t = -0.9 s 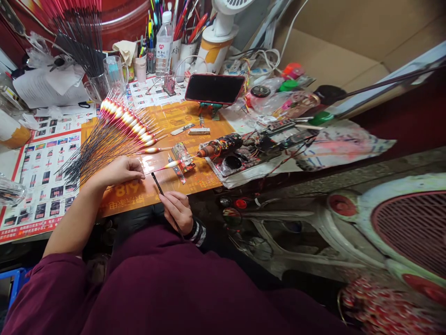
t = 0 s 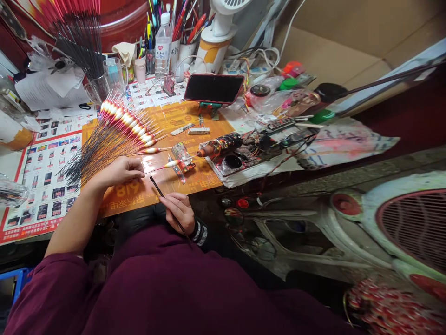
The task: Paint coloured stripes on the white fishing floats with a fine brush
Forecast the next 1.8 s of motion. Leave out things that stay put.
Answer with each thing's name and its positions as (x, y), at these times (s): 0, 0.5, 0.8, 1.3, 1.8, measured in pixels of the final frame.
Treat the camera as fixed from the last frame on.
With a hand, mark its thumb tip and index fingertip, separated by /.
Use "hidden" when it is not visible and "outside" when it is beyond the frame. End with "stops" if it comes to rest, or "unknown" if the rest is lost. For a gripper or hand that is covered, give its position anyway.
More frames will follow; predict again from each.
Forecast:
fine black paintbrush: (169, 208) (181, 205) (185, 209) stops
striped white fishing float: (171, 163) (133, 150) (98, 165) (70, 188) (69, 192)
left hand: (145, 176)/(141, 179) (112, 175)/(109, 178) (85, 197)/(81, 201) (64, 225)/(59, 229) (64, 228)/(59, 232)
right hand: (168, 209)/(162, 198) (178, 206)/(170, 198) (178, 204)/(171, 198) stops

